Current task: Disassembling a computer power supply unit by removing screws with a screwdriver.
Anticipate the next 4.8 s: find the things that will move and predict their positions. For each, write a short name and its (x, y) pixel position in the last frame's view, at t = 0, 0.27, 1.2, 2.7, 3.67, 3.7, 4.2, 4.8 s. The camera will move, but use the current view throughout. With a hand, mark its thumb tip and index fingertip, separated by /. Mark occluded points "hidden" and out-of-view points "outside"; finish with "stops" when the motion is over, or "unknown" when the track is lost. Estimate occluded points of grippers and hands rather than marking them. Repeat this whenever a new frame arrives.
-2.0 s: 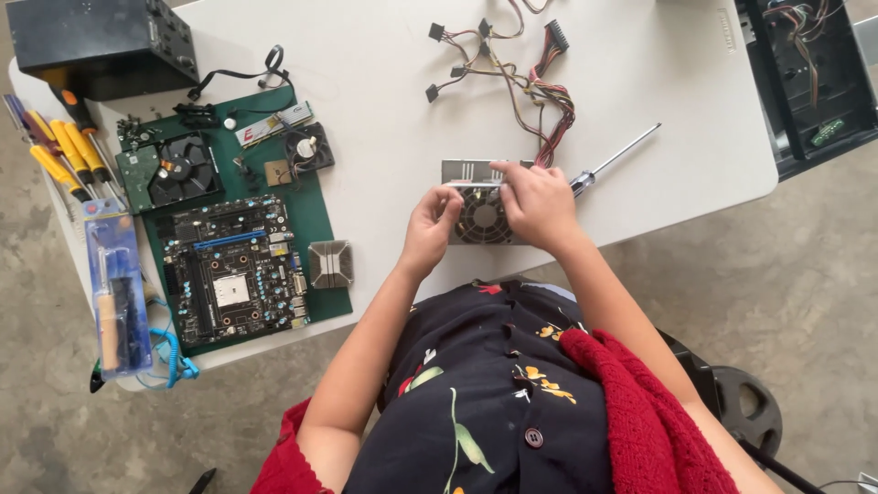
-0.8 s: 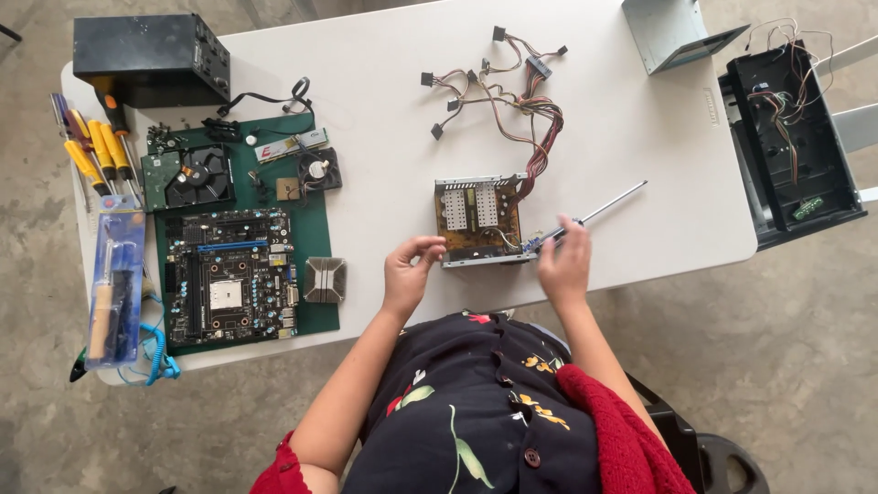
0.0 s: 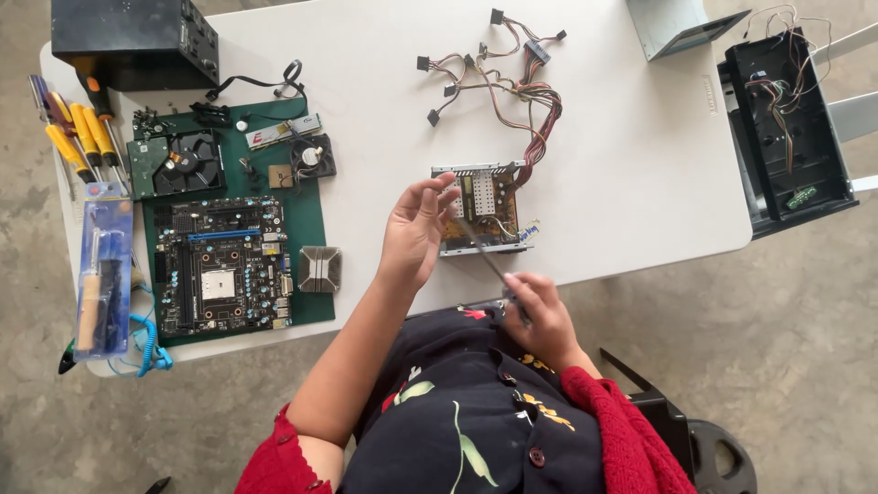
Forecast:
silver power supply unit with cables: (480, 210) (480, 210) (480, 210) (491, 244) stops
long screwdriver with clear and black handle: (494, 268) (493, 260) (492, 262) (592, 230) (546, 232) (546, 232) (567, 268) (525, 278)
left hand: (429, 190)/(442, 184) (425, 194)/(439, 189) (436, 199)/(442, 193) (444, 226)/(454, 230) stops
right hand: (509, 303)/(506, 276) (512, 301)/(506, 275) (512, 297)/(509, 279) (595, 298)/(602, 270) (564, 342)/(582, 297) (564, 341)/(582, 296) (570, 344)/(600, 327) (559, 303)/(572, 289)

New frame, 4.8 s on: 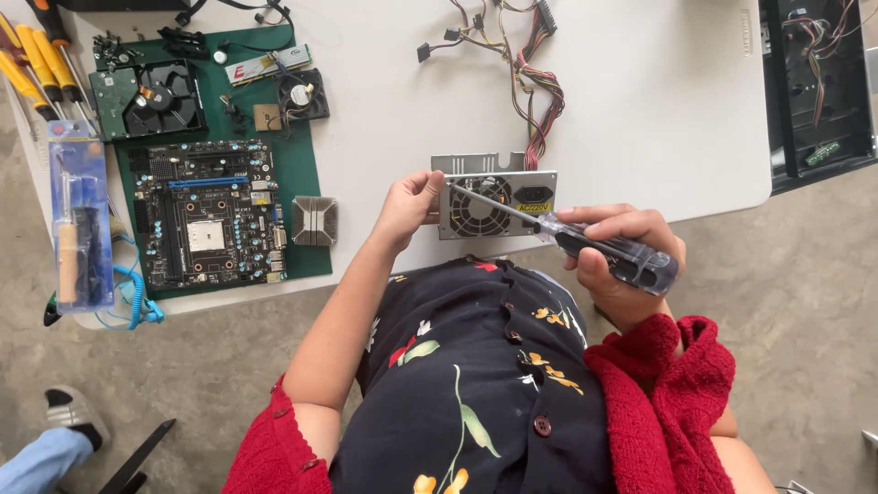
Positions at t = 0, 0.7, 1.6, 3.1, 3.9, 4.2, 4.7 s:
silver power supply unit with cables: (494, 200) (492, 200) (490, 197) (479, 195) stops
long screwdriver with clear and black handle: (551, 229) (536, 224) (511, 207) (494, 194) (503, 195) (492, 191) (493, 195)
left hand: (442, 172)/(453, 184) (444, 171)/(453, 185) (440, 169)/(447, 189) (439, 162)/(447, 181) (441, 174)/(449, 186) (453, 203)/(445, 178) (447, 212)/(435, 184)
right hand: (584, 258)/(596, 243) (528, 250)/(571, 202) (554, 233)/(524, 222) (487, 224)/(544, 185) (477, 216)/(560, 177) (498, 222)/(507, 182) (534, 215)/(501, 211)

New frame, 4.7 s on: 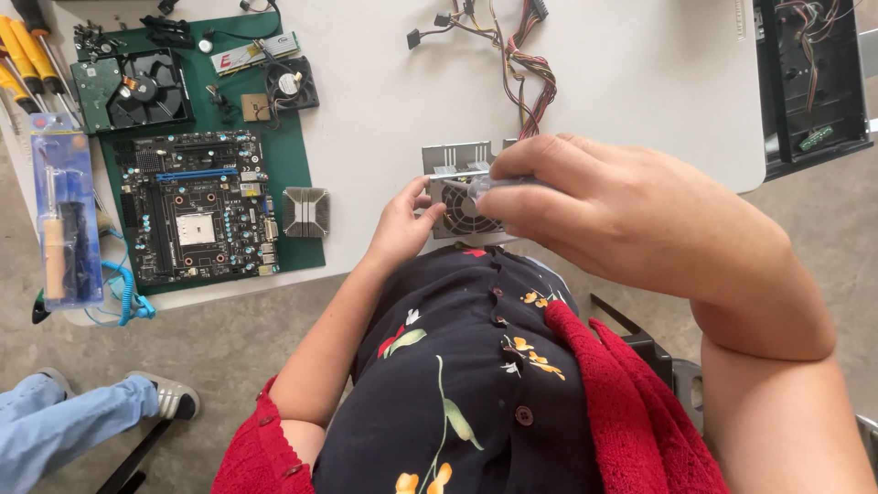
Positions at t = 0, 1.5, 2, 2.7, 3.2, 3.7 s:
silver power supply unit with cables: (469, 192) (488, 180) (489, 181) (493, 180) (500, 165) (500, 165)
long screwdriver with clear and black handle: (486, 184) (487, 145) (620, 107) (720, 200) (585, 161) (533, 168)
left hand: (442, 205)/(429, 177) (440, 176)/(439, 154) (441, 179)/(437, 157) (446, 152)/(444, 153) (394, 150)/(389, 140) (130, 89)/(131, 82)
right hand: (528, 204)/(494, 201) (524, 142)/(524, 124) (705, 97)/(728, 34) (830, 219)/(813, 170) (562, 156)/(571, 139) (513, 172)/(526, 152)

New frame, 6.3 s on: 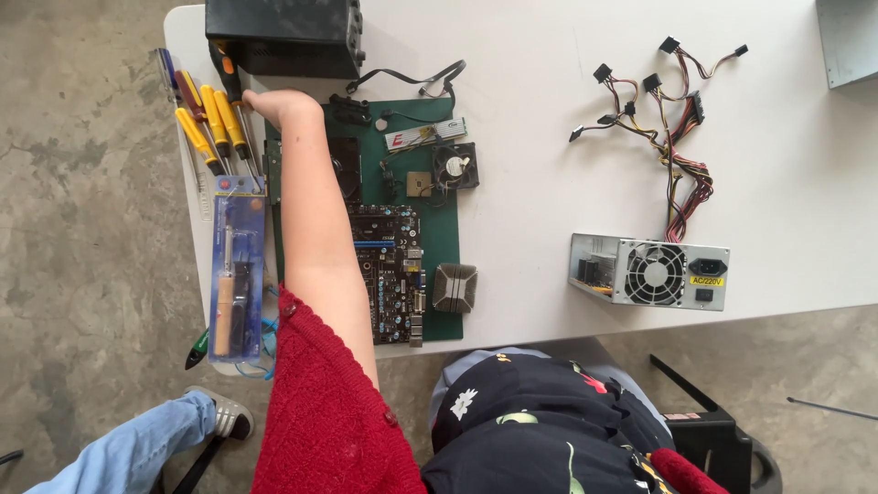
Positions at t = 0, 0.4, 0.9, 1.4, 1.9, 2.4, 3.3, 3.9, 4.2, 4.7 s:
silver power supply unit with cables: (653, 272) (653, 272) (653, 272) (653, 272) (663, 269) (655, 265) (675, 268) (690, 272) (696, 275) (708, 281)
left hand: (307, 135)/(281, 115) (304, 122)/(280, 112) (299, 87)/(307, 106) (485, 199)/(484, 192) (683, 301)/(701, 288) (673, 299)/(697, 290) (689, 299)/(692, 305) stops

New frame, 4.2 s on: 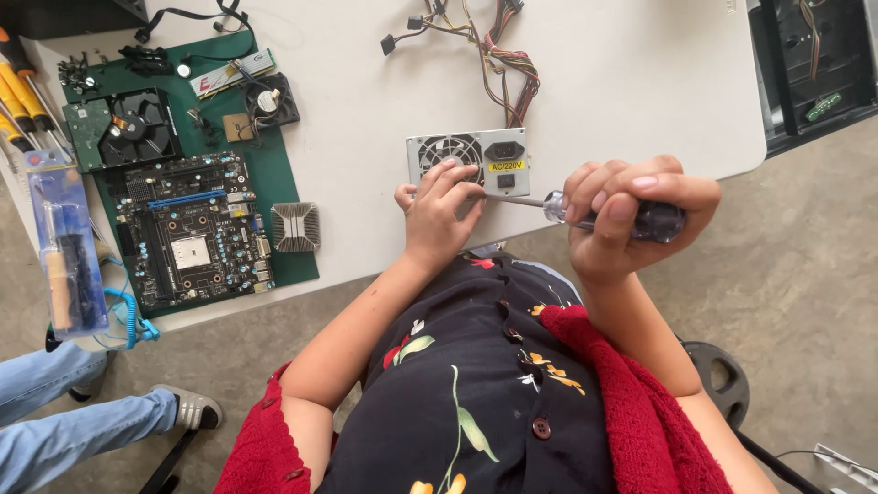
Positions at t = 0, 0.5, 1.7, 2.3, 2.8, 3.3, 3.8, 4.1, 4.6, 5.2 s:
long screwdriver with clear and black handle: (576, 209) (567, 183) (552, 191) (562, 163) (555, 186) (527, 203) (547, 171) (534, 203) (536, 169) (537, 167)
left hand: (478, 198)/(479, 197) (478, 196)/(477, 197) (428, 146)/(384, 120) (435, 165)/(435, 161) (436, 163)/(436, 160) (438, 163)/(430, 160) (439, 164)/(442, 161) (439, 164)/(435, 159) (437, 164)/(439, 163) (438, 164)/(442, 163)
right hand: (624, 201)/(644, 191) (617, 200)/(658, 145) (530, 214)/(607, 176) (593, 197)/(599, 135) (623, 198)/(598, 190) (585, 208)/(571, 179) (589, 148)/(555, 107) (588, 245)/(557, 194) (592, 187)/(558, 169) (591, 196)/(561, 148)

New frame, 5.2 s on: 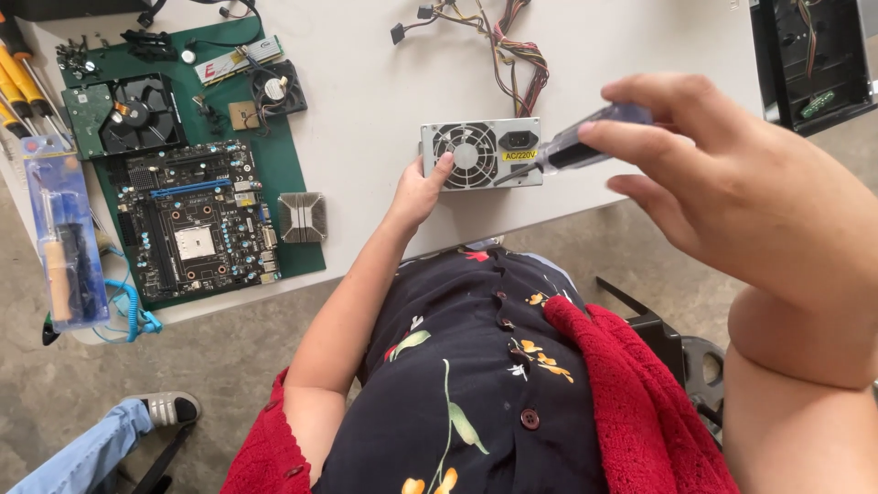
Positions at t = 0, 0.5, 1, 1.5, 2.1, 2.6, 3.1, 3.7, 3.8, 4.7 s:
long screwdriver with clear and black handle: (567, 150) (573, 145) (574, 172) (582, 165) (573, 182) (568, 191) (580, 168) (586, 161) (579, 159) (580, 170)
right hand: (619, 178)/(594, 130) (596, 174)/(621, 85) (572, 198)/(634, 142) (587, 168)/(661, 143) (565, 211)/(638, 173) (542, 220)/(615, 182) (574, 199)/(642, 139) (587, 187)/(648, 93) (636, 192)/(620, 155) (578, 200)/(632, 129)

